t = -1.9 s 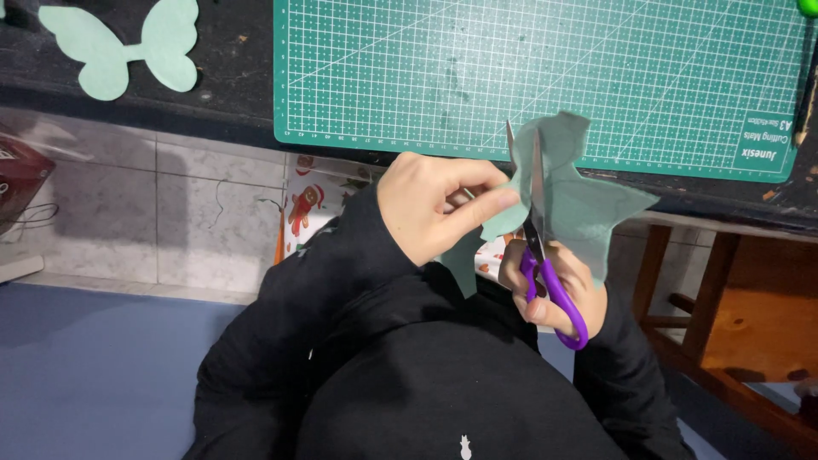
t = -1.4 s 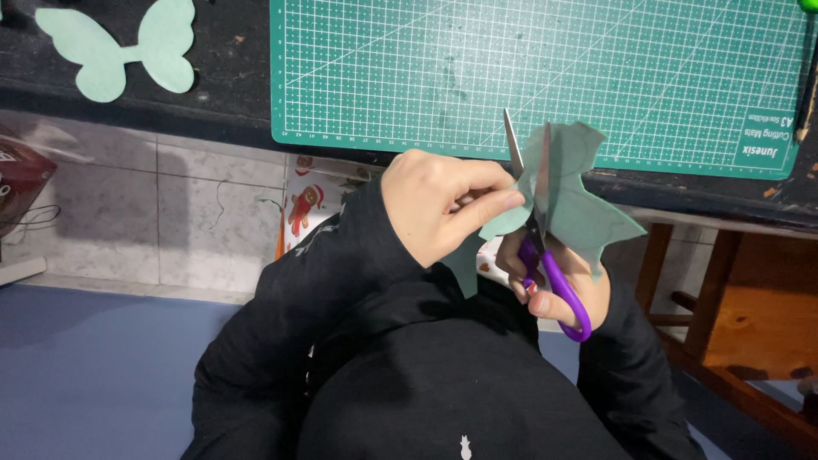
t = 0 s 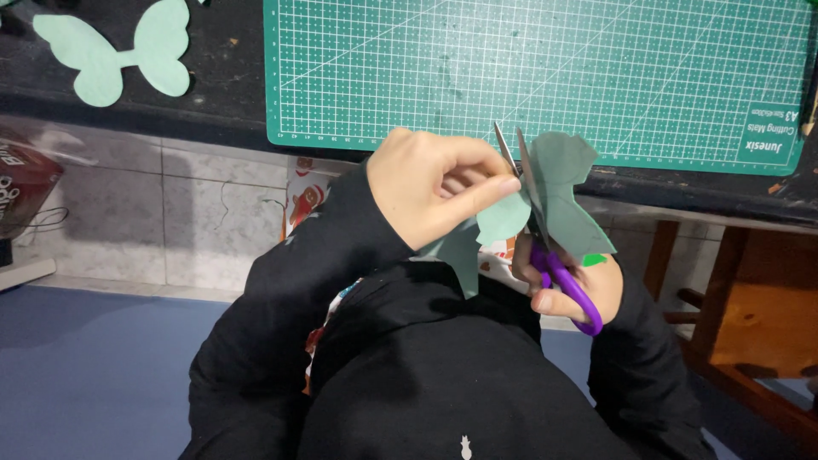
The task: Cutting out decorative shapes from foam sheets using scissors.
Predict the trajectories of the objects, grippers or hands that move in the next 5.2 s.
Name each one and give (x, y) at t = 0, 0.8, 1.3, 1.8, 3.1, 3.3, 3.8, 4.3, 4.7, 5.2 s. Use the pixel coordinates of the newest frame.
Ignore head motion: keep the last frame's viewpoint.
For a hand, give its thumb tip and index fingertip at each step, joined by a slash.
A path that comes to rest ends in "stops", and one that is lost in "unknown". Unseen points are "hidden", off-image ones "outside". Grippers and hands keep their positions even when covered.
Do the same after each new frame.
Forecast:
purple-handled scissors: (538, 230) (524, 227) (525, 226) (527, 224) (513, 225) (513, 225) (517, 226) (519, 225) (528, 222) (536, 227)
pale green foam bow cutout: (509, 202) (527, 192) (524, 187) (527, 190) (527, 196) (527, 197) (532, 197) (530, 198) (533, 206) (527, 207)
large pale green foam sheet: (565, 211) (584, 199) (587, 191) (588, 189) (584, 164) (587, 170) (588, 166) (587, 165) (589, 171) (584, 179)
left hand: (512, 184)/(504, 181) (519, 192)/(513, 191) (523, 189)/(506, 182) (526, 174)/(523, 161) (511, 180)/(497, 177) (511, 182)/(501, 173) (517, 181)/(505, 179) (511, 174)/(498, 181) (518, 180)/(508, 178) (517, 176)/(517, 168)
right hand: (532, 303)/(510, 231) (503, 295)/(488, 270) (496, 293)/(494, 275) (499, 292)/(495, 265) (500, 300)/(460, 256) (503, 301)/(464, 260) (507, 299)/(462, 255) (507, 296)/(481, 269) (522, 297)/(489, 266) (519, 299)/(502, 275)

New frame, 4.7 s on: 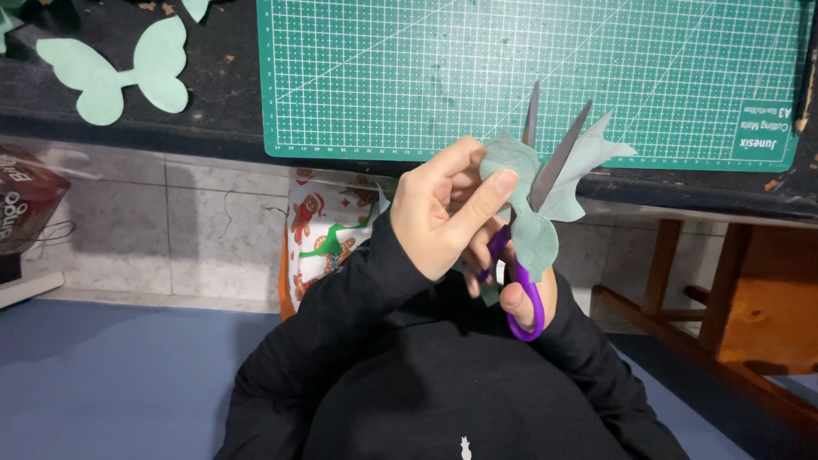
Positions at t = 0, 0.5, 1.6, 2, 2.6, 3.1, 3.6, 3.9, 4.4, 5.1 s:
purple-handled scissors: (519, 225) (527, 229) (529, 227) (528, 223) (528, 225) (532, 223) (533, 229) stops
pale green foam bow cutout: (523, 208) (516, 210) (506, 215) (500, 221) (492, 223) (493, 220) (485, 224) (482, 229) stops
large pale green foam sheet: (575, 172) (571, 180) (472, 260) (465, 262) (459, 261) (463, 267) (465, 274) (467, 277) (462, 272) (462, 271)
left hand: (507, 183)/(497, 182) (505, 180)/(505, 172) (505, 187)/(494, 198) (505, 183)/(495, 197) (501, 184)/(482, 200) (507, 185)/(503, 193) (504, 190)/(497, 200) (504, 194)/(491, 205) (509, 196)/(500, 198) (508, 196)/(501, 203)
right hand: (514, 299)/(484, 269) (511, 301)/(497, 278) (522, 301)/(500, 285) (528, 299)/(497, 277) (524, 298)/(526, 283) (537, 300)/(519, 278) (532, 308)/(535, 284) (532, 312)/(542, 287) (539, 313)/(535, 279) (535, 312)/(546, 280)

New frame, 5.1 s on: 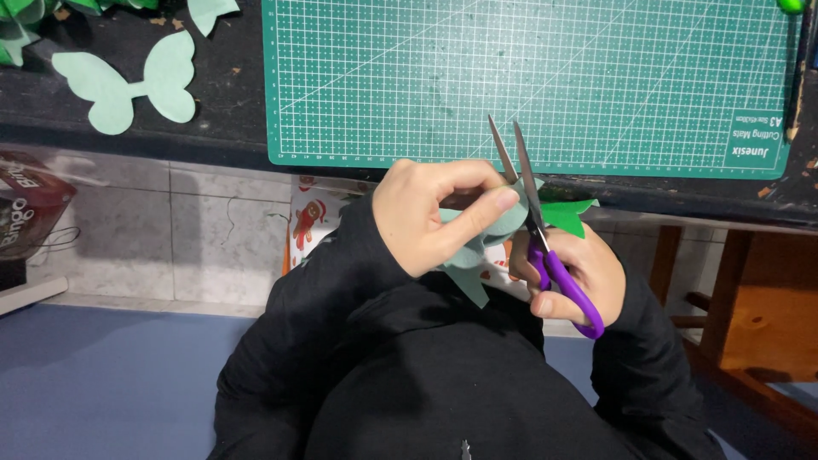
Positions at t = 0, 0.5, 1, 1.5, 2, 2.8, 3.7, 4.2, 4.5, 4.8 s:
purple-handled scissors: (537, 235) (527, 229) (521, 227) (522, 222) (552, 220) (548, 177) (554, 168) (549, 170) (550, 160) (550, 148)
pale green foam bow cutout: (483, 235) (506, 242) (505, 245) (495, 237) (465, 220) (459, 175) (103, 50) (119, 91) stops
large pale green foam sheet: (463, 275) (467, 270) (463, 270) (459, 267) (453, 257) (449, 230) (449, 230) (449, 230) (456, 229) (456, 235)
left hand: (508, 200)/(501, 207) (516, 193)/(509, 202) (515, 193)/(508, 204) (510, 190)/(506, 198) (505, 190)/(482, 190) (502, 139)/(473, 146) (46, 33)/(17, 16) (368, 232)/(334, 224) (425, 240)/(410, 217) (418, 244)/(404, 230)
right hand: (535, 314)/(546, 283) (509, 297)/(485, 270) (498, 295)/(481, 266) (501, 292)/(486, 260) (549, 299)/(573, 261) (536, 236)/(563, 239) (531, 222)/(547, 206) (525, 225)/(537, 210) (523, 200)/(569, 146) (531, 202)/(567, 125)

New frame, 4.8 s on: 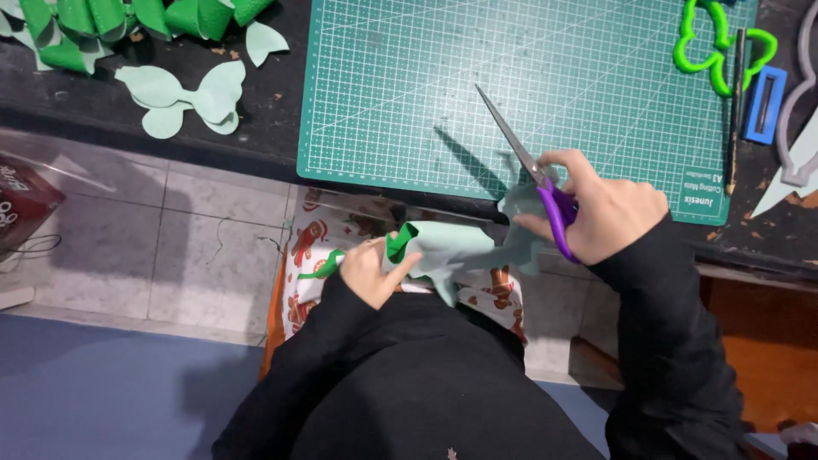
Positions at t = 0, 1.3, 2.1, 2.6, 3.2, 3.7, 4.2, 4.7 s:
purple-handled scissors: (537, 175) (554, 266) (599, 259) (530, 291) (538, 276) (540, 287) (538, 319) (517, 315)
large pale green foam sheet: (454, 248) (533, 138) (516, 140) (529, 137) (522, 137) (523, 139) (509, 137) (507, 142)
left hand: (417, 257)/(404, 245) (497, 266)/(497, 267) (529, 259)/(532, 242) (557, 229)/(569, 219) (554, 231)/(560, 234) (553, 237)/(559, 236) (483, 248)/(482, 241) (490, 252)/(492, 234)
right hand: (520, 220)/(550, 158) (507, 288)/(503, 281) (550, 271)/(547, 268) (497, 330)/(497, 310) (500, 305)/(500, 284) (495, 318)/(494, 311) (530, 384)/(524, 357) (509, 375)/(514, 354)

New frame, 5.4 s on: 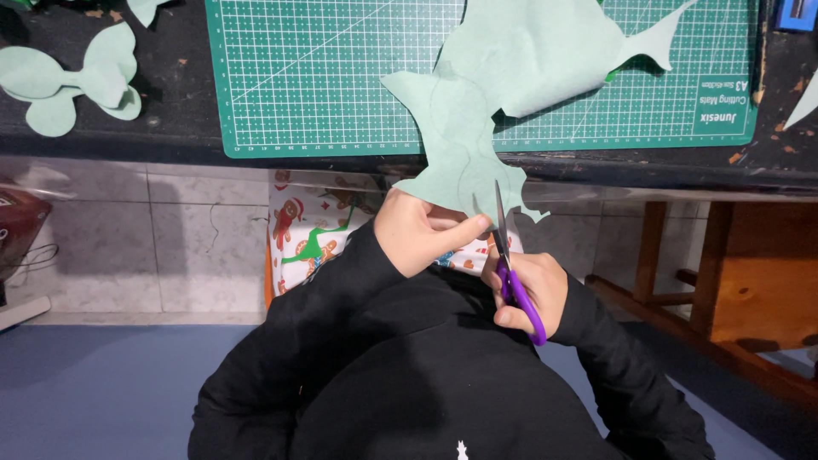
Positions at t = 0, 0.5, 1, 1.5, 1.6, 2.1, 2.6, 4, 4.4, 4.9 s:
large pale green foam sheet: (496, 77) (493, 77) (494, 77) (495, 78) (494, 80) (489, 87) (489, 90) (489, 90) (488, 96) (492, 98)
left hand: (482, 222)/(486, 189) (483, 224)/(487, 196) (484, 225)/(487, 197) (484, 215)/(487, 193) (491, 219)/(492, 195) (503, 221)/(501, 215) (503, 222)/(503, 220) (496, 220)/(493, 195) (497, 224)/(493, 207) (493, 229)/(490, 206)
right hand: (494, 320)/(504, 293) (489, 316)/(505, 292) (487, 315)/(509, 296) (489, 314)/(506, 296) (486, 314)/(501, 294) (485, 311)/(474, 287) (490, 307)/(476, 287) (491, 313)/(486, 301) (494, 312)/(481, 291) (494, 313)/(496, 304)

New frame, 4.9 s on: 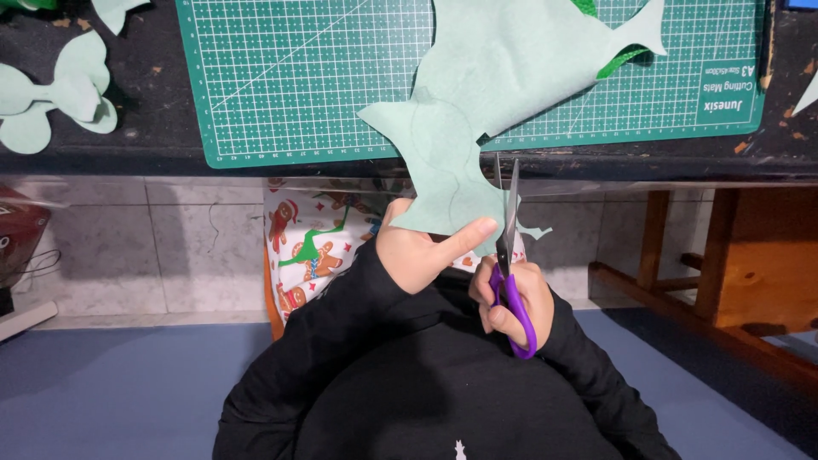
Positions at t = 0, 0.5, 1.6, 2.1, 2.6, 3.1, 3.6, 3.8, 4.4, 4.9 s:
large pale green foam sheet: (483, 92) (485, 96) (496, 99) (502, 103) (507, 105) (510, 107) (514, 109) (523, 111) (529, 117) (531, 123)
left hand: (487, 229)/(484, 204) (480, 230)/(479, 213) (468, 219)/(454, 167) (468, 224)/(450, 162) (467, 226)/(453, 165) (470, 232)/(458, 172) (469, 236)/(456, 173) (470, 238)/(460, 175) (467, 243)/(456, 173) (464, 236)/(450, 161)
right hand: (489, 315)/(492, 303) (489, 318)/(490, 306) (490, 319)/(498, 309) (501, 321)/(499, 301) (503, 324)/(517, 306) (515, 320)/(521, 300) (518, 326)/(539, 301) (523, 325)/(534, 294) (524, 321)/(546, 297) (524, 317)/(535, 290)

